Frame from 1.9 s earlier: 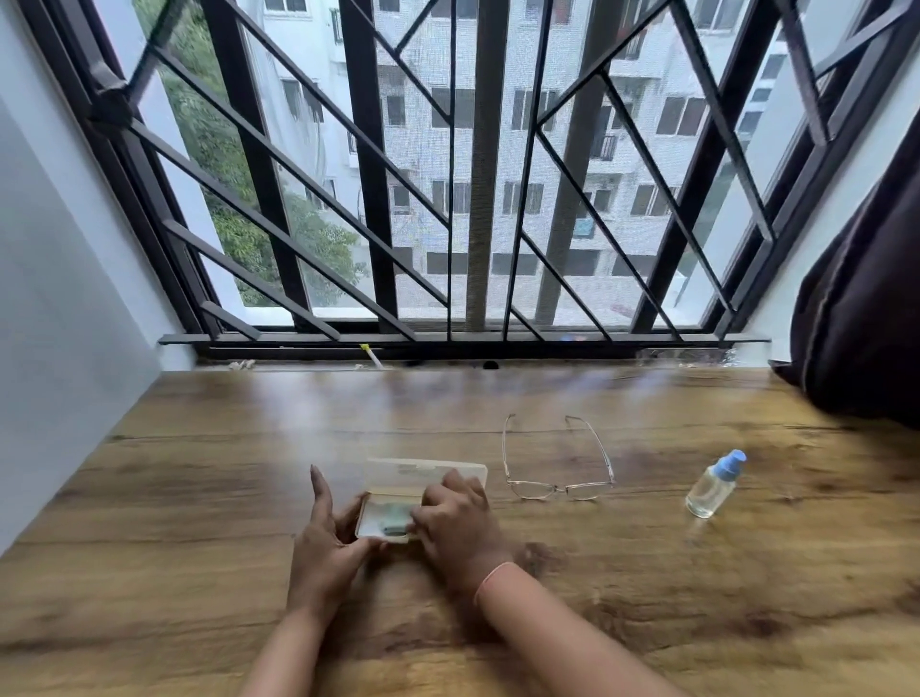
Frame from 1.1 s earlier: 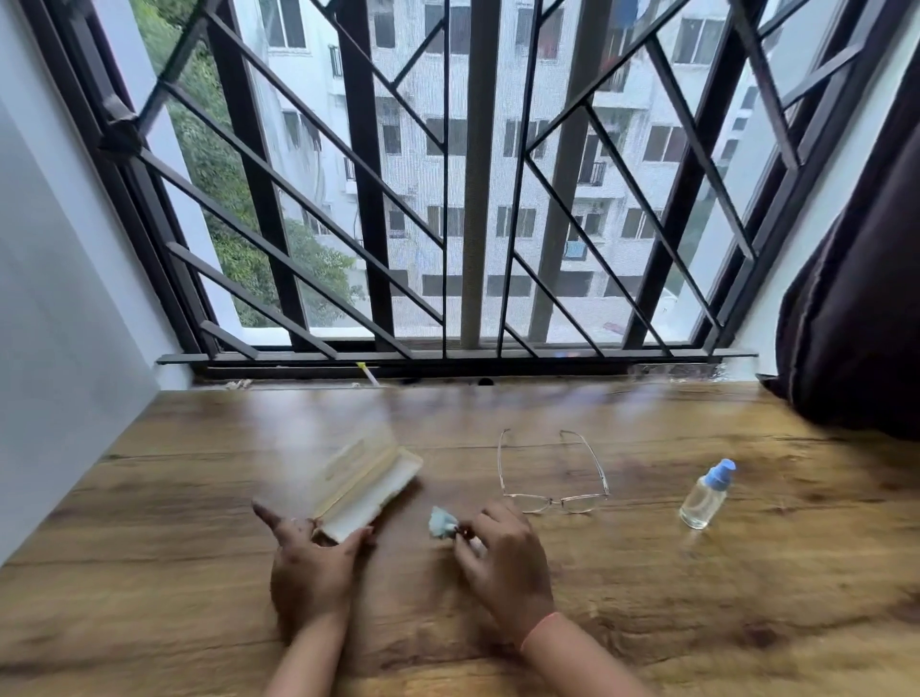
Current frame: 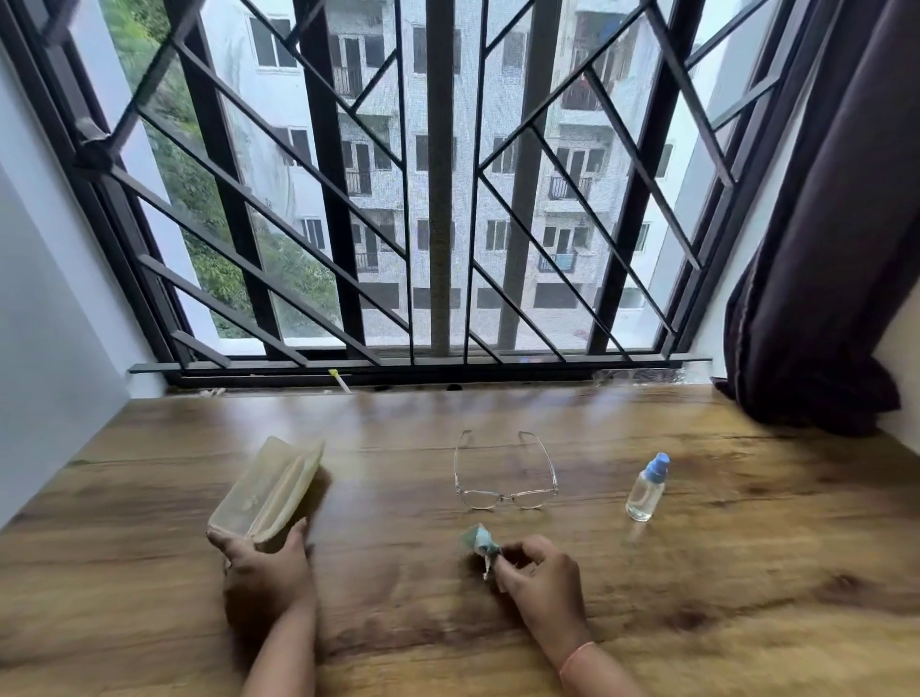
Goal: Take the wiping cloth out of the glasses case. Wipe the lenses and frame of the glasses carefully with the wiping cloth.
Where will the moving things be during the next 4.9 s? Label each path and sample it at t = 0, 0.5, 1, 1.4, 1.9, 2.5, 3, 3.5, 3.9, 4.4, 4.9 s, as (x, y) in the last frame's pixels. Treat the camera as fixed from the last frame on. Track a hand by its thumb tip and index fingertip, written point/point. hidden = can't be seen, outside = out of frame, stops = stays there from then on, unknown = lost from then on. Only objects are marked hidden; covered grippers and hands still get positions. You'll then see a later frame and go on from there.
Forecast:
pale green wiping cloth: (482, 545) (513, 531) (536, 488) (538, 486) (539, 480) (563, 492) (574, 510) (606, 481) (612, 472) (620, 460) (627, 449)
clear-framed eyeglasses: (507, 492) (507, 492) (507, 492) (507, 492) (507, 492) (507, 492) (507, 492) (507, 492) (507, 492) (508, 483) (524, 304)
left hand: (309, 526)/(221, 535) (304, 534)/(220, 553) (518, 491)/(524, 499) (511, 482)/(519, 474) (520, 437)/(524, 430) (564, 436)/(565, 434) (565, 415)/(568, 408) (442, 451)/(446, 435) (439, 502)/(459, 478) (460, 508)/(470, 488) (462, 322)/(463, 309)
right hand: (489, 558)/(493, 560) (520, 535)/(520, 538) (549, 489)/(541, 483) (553, 468)/(551, 464) (544, 439)/(547, 433) (618, 430)/(608, 430) (615, 439)/(572, 413) (617, 460)/(592, 439) unknown

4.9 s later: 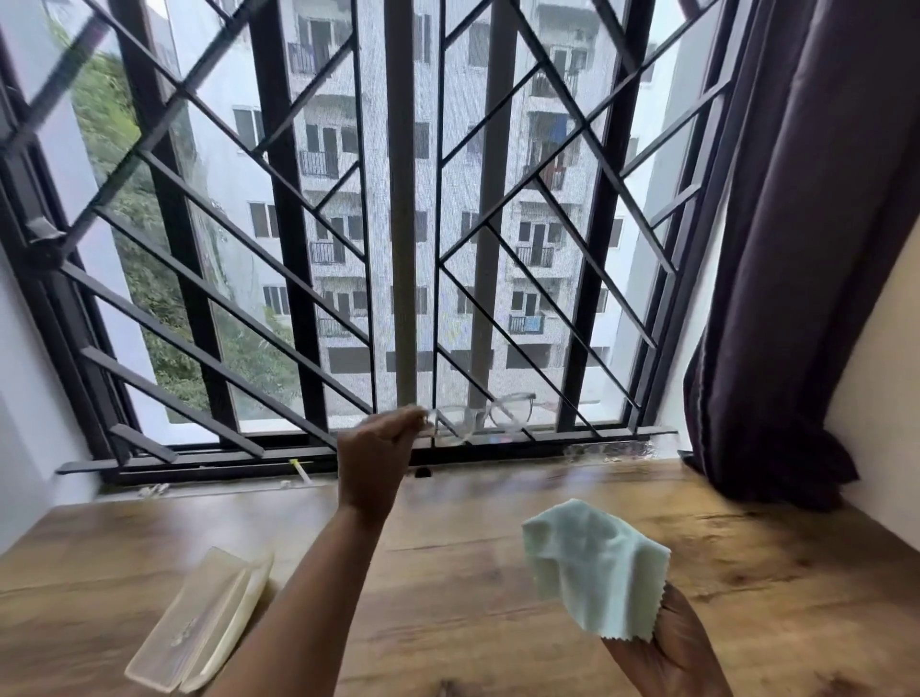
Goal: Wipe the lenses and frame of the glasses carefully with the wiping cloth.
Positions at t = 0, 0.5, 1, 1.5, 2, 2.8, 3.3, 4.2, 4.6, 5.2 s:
pale green wiping cloth: (597, 568) (580, 542) (501, 367) (485, 354) (483, 373) (483, 379) (472, 378) (470, 413) (468, 462) (474, 512)
clear-framed eyeglasses: (482, 411) (514, 347) (566, 354) (563, 348) (545, 377) (538, 374) (530, 372) (539, 417) (556, 503) (554, 524)
left hand: (422, 421)/(422, 408) (431, 328)/(430, 315) (457, 317)/(460, 305) (452, 319)/(458, 310) (440, 339)/(445, 323) (434, 344)/(434, 330) (425, 347)/(424, 327) (417, 371)/(426, 352) (432, 431)/(441, 419) (426, 472)/(430, 459)
right hand: (652, 579)/(583, 523) (598, 514)/(558, 491) (489, 351)/(477, 333) (465, 318)/(482, 318) (459, 383)/(473, 346) (463, 387)/(479, 351) (481, 357)/(482, 344) (461, 421)/(482, 390) (456, 426)/(469, 424) (456, 522)/(473, 483)

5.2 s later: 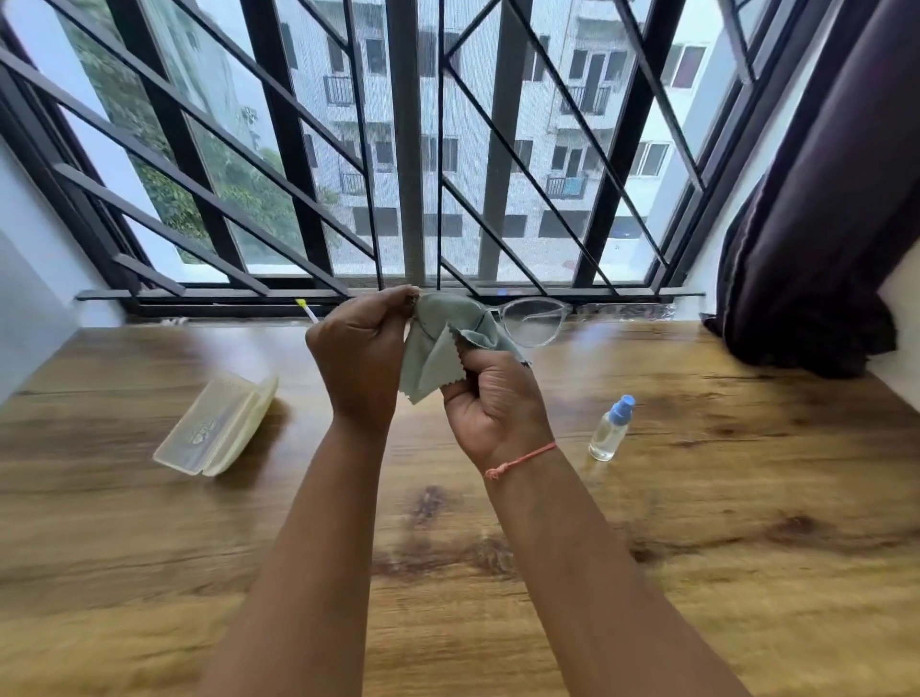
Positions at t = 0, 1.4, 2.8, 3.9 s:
pale green wiping cloth: (451, 339) (397, 354) (426, 350) (435, 355)
clear-framed eyeglasses: (497, 315) (436, 329) (412, 333) (407, 344)
left hand: (404, 297)/(409, 283) (352, 332)/(357, 317) (352, 330)/(348, 319) (348, 331)/(343, 323)
right hand: (433, 348)/(451, 309) (388, 349)/(400, 331) (422, 333)/(440, 325) (415, 360)/(432, 335)

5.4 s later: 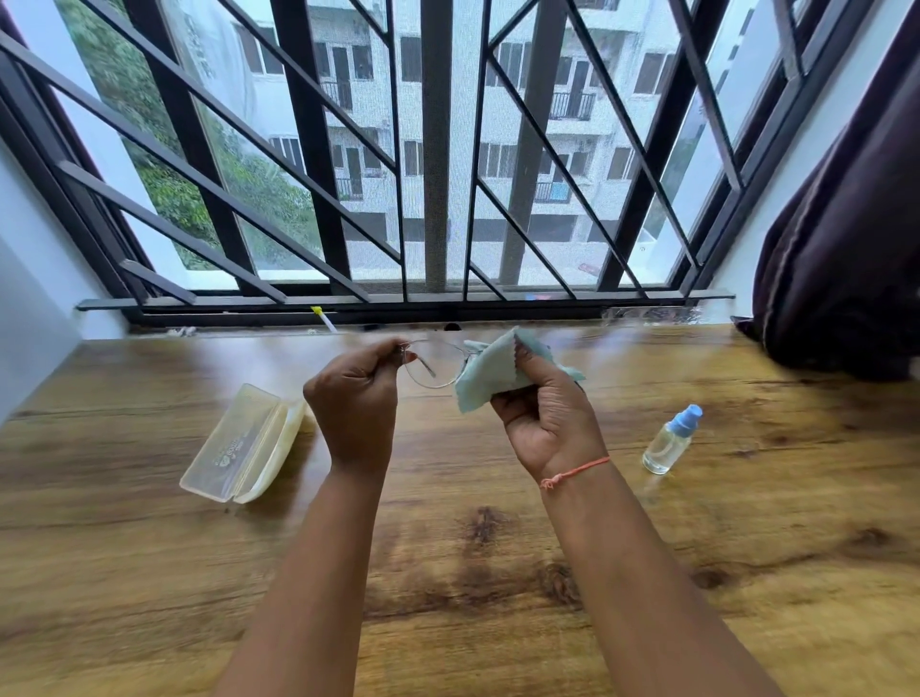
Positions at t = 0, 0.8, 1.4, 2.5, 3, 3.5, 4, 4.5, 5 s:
pale green wiping cloth: (503, 365) (504, 360) (497, 366) (506, 365) (503, 364) (505, 363) (502, 363) (503, 364) (538, 373)
right hand: (502, 346)/(507, 342) (506, 336)/(509, 337) (485, 363)/(494, 343) (509, 351)/(509, 343) (504, 336)/(503, 338) (502, 347)/(500, 341) (486, 355)/(499, 340) (499, 337)/(498, 340) (536, 368)/(555, 345)

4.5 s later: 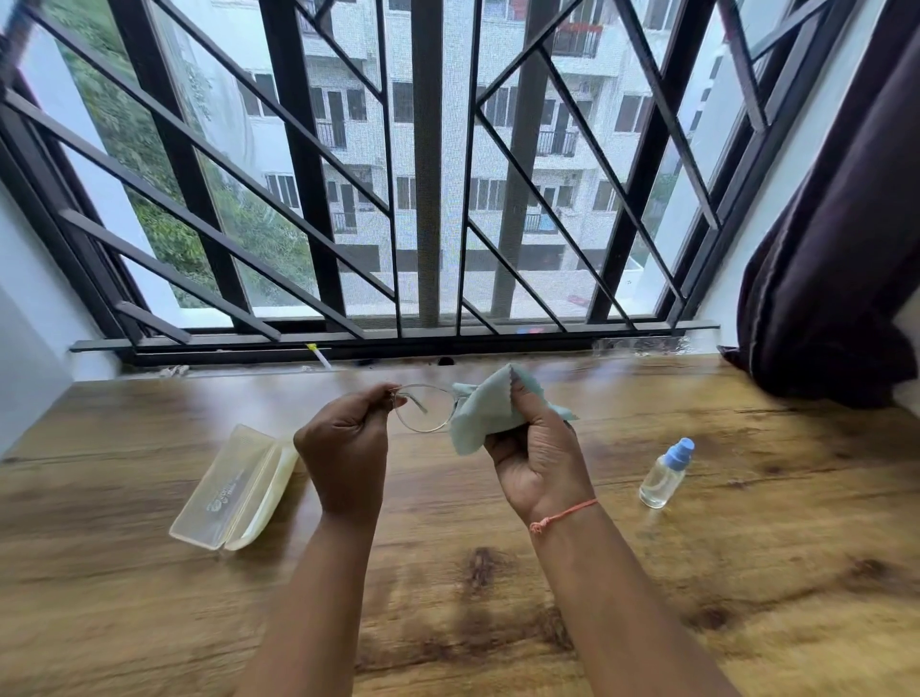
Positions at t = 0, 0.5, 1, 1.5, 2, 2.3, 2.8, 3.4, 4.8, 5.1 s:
pale green wiping cloth: (497, 404) (531, 412) (536, 391) (538, 402) (506, 393) (507, 385) (563, 368) (598, 359) stops
clear-framed eyeglasses: (457, 400) (451, 393) (448, 395) (444, 411) (466, 380) (470, 346) (476, 347) (462, 335) (432, 302) (436, 309)
left hand: (395, 393)/(387, 380) (386, 390)/(374, 378) (383, 385)/(371, 370) (389, 419)/(396, 377) (479, 406)/(478, 357) (485, 386)/(474, 346) (457, 366)/(451, 327) (435, 348)/(427, 329) (386, 326)/(365, 291) (398, 330)/(376, 299)
right hand: (493, 377)/(491, 379) (530, 406)/(547, 384) (517, 397)/(523, 389) (517, 399)/(512, 375) (484, 382)/(481, 375) (490, 377)/(491, 364) (553, 361)/(546, 357) (596, 344)/(587, 333) (573, 344)/(601, 317) (584, 338)/(605, 317)

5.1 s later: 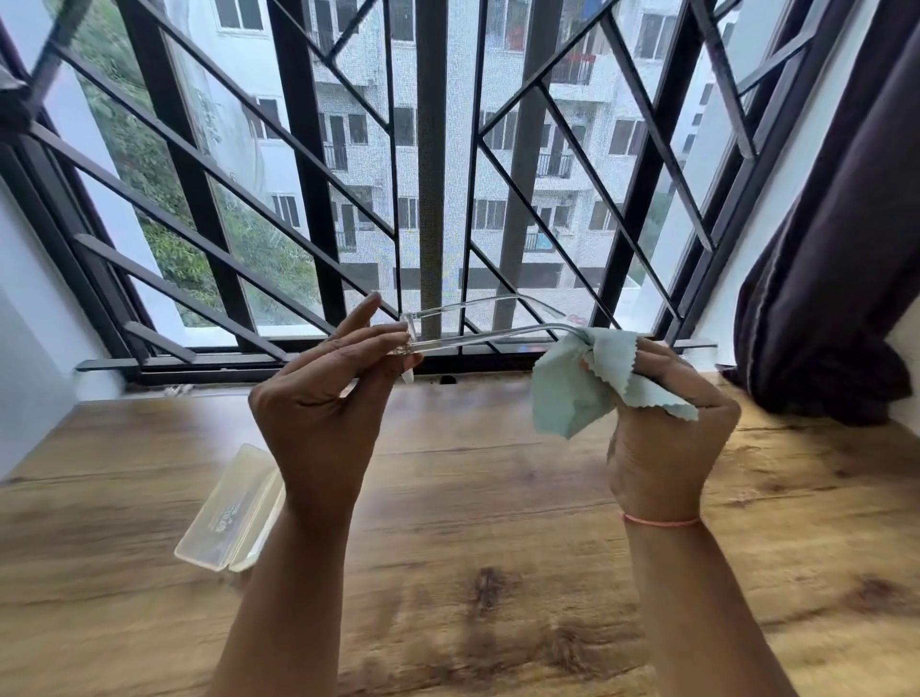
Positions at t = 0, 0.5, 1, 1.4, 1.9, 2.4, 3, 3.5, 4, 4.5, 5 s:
pale green wiping cloth: (597, 378) (601, 376) (592, 403) (523, 370) (553, 371) (591, 399) (596, 399) (614, 407) (591, 395) (554, 408) (518, 431)
clear-framed eyeglasses: (446, 332) (440, 329) (445, 337) (464, 346) (450, 350) (437, 339) (433, 340) (427, 354) (450, 409) (457, 410) (451, 416)
left hand: (409, 352)/(388, 323) (401, 351)/(381, 323) (406, 355)/(393, 328) (445, 366)/(442, 345) (423, 364)/(413, 337) (403, 353)/(384, 324) (399, 355)/(387, 325) (388, 362)/(370, 332) (371, 368)/(384, 366) (380, 364)/(393, 367) (385, 353)/(381, 356)
right hand: (587, 359)/(608, 340) (673, 318)/(586, 329) (576, 370)/(597, 344) (513, 381)/(506, 372) (537, 371)/(546, 357) (602, 374)/(614, 353) (596, 383)/(629, 355) (641, 371)/(623, 350) (617, 361)/(629, 346) (566, 395)/(574, 369) (534, 423)/(557, 407)

